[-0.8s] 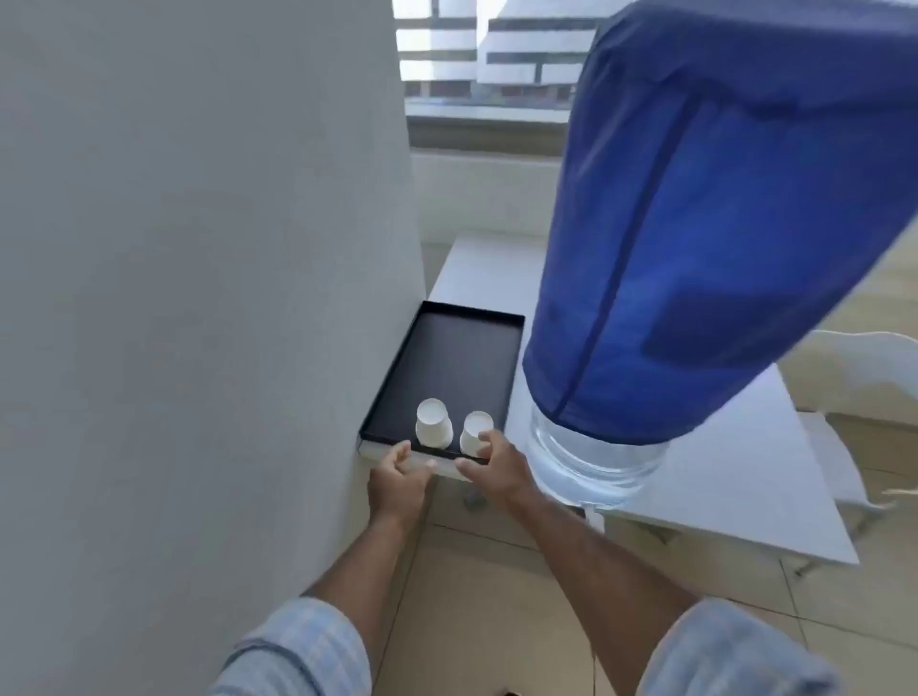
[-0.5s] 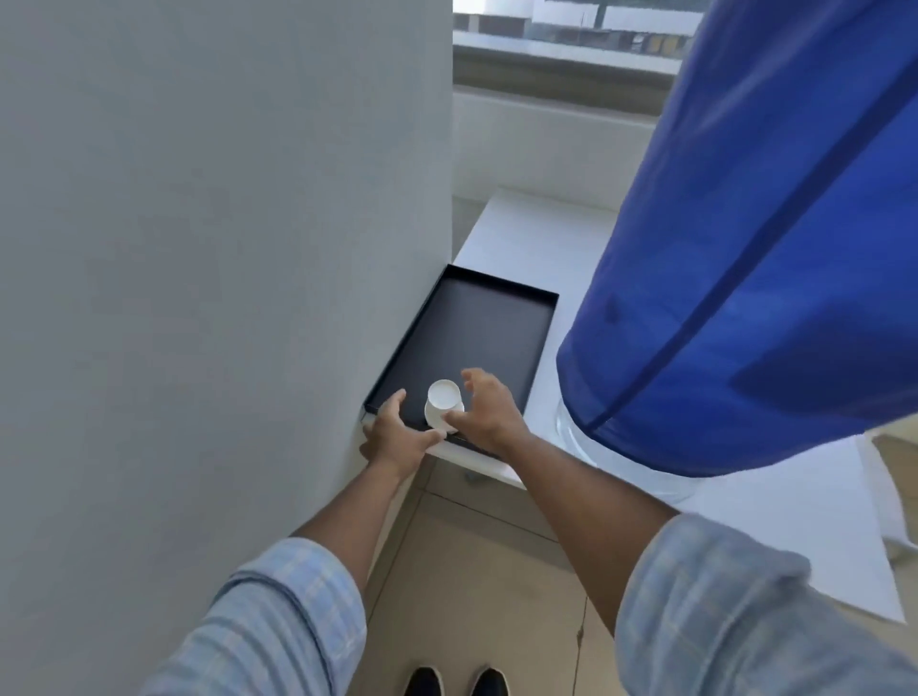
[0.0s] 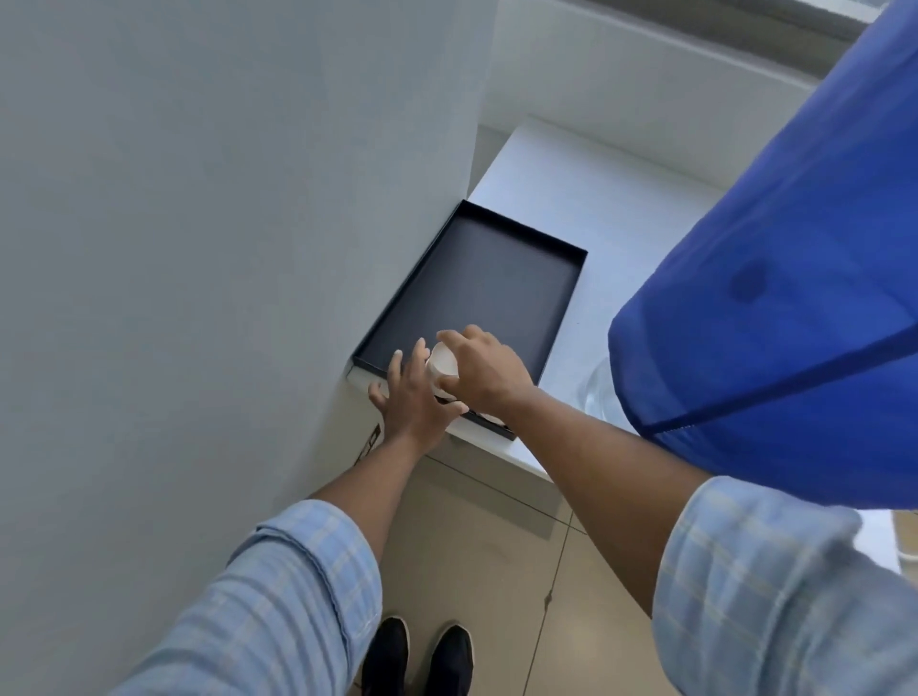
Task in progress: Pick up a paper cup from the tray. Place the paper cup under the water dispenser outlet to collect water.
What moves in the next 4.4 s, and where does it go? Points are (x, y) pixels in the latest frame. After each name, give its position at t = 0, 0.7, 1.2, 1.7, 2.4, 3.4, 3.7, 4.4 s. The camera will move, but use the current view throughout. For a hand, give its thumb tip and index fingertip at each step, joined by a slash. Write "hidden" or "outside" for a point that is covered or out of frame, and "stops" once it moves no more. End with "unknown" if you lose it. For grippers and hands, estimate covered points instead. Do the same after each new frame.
white paper cup: (443, 362) (445, 356) (474, 336) (485, 433) (553, 590) (620, 551) (617, 552) (617, 558)
left hand: (468, 404)/(420, 344) (461, 395)/(430, 361) (445, 388)/(405, 351) (487, 423)/(467, 381) (565, 552)/(576, 512) (641, 536)/(634, 545) (638, 536)/(632, 543) (653, 538)/(634, 547)
right hand: (434, 371)/(441, 334) (437, 364)/(449, 333) (475, 364)/(502, 329) (471, 473)/(516, 448) (528, 619)/(559, 579) (603, 565)/(627, 546) (599, 568)/(628, 550) (598, 574)/(628, 556)

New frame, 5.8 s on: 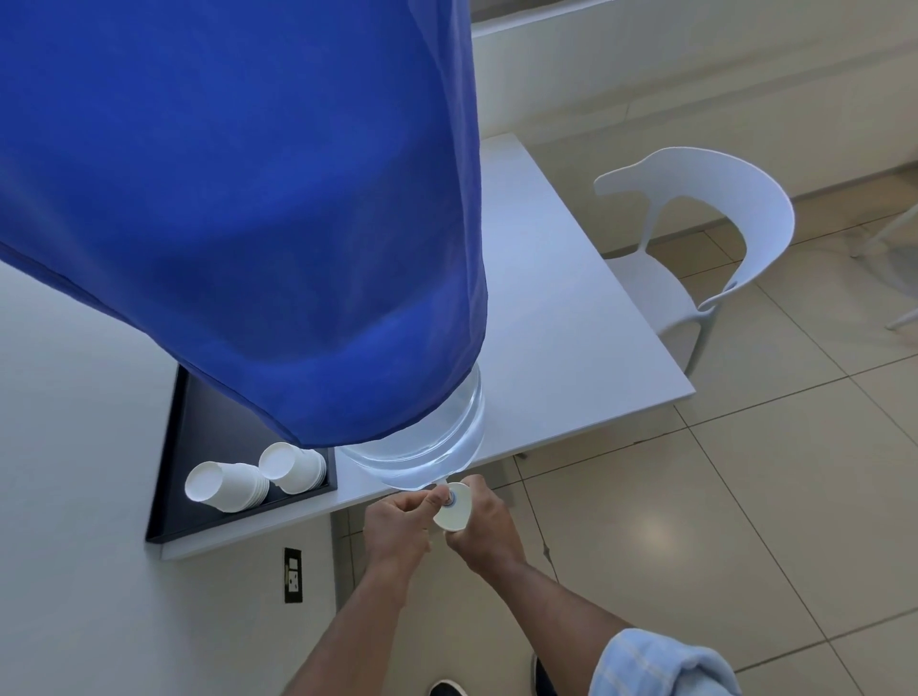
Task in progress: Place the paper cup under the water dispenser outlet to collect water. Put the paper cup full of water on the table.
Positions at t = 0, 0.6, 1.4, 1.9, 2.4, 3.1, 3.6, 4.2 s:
white paper cup: (453, 508) (456, 508) (457, 507) (465, 510) (523, 484) (539, 387) (539, 401) (540, 403)
left hand: (445, 487)/(445, 502) (441, 483)/(450, 503) (449, 505)/(448, 513) (445, 516)/(447, 531) (448, 519)/(446, 529) (448, 497)/(448, 501) stops
right hand: (444, 528)/(456, 499) (444, 528)/(456, 496) (441, 524)/(458, 497) (445, 524)/(466, 505) (509, 507)/(525, 473) (525, 408)/(549, 376) (530, 424)/(546, 387) (544, 449)/(569, 399)

